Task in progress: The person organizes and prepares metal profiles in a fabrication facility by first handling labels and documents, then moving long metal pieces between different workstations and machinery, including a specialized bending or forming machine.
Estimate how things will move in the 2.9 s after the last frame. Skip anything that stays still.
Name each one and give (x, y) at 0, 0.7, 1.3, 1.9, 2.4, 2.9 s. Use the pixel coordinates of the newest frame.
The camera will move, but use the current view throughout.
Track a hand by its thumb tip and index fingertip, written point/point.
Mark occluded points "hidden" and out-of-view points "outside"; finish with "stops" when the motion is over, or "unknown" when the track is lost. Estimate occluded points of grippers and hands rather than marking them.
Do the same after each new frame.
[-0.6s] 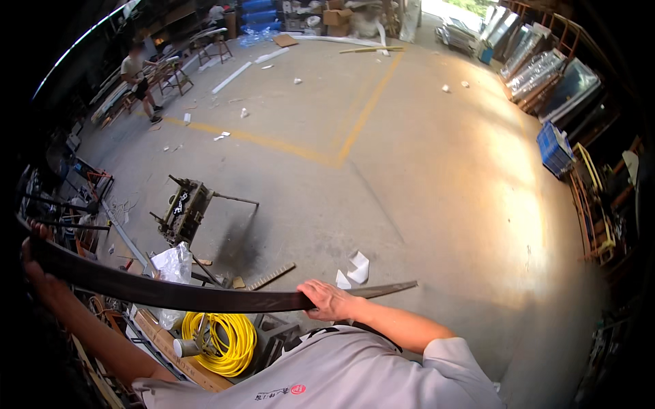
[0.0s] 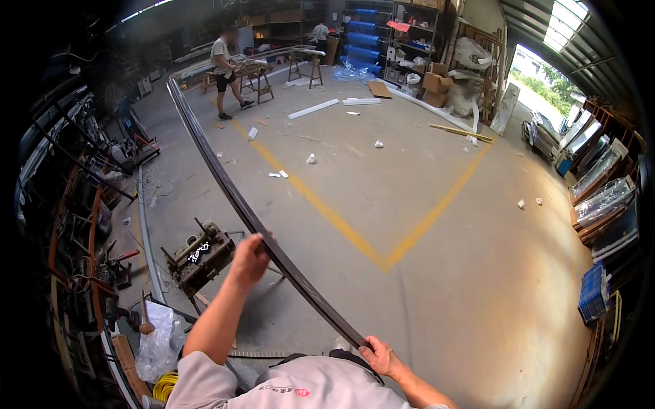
long dark metal profile: (256, 228) (285, 135) (261, 101) (238, 87) (221, 79) (200, 76)
left hand: (254, 234)/(264, 233) (300, 149)/(307, 149) (263, 107)/(270, 110) (243, 89)/(244, 91) (227, 78)/(228, 80) (209, 75)/(210, 77)
right hand: (358, 349)/(364, 344) (325, 163)/(329, 174) (286, 114)/(293, 121) (260, 94)/(260, 100) (239, 85)/(238, 89) (220, 80)/(220, 84)

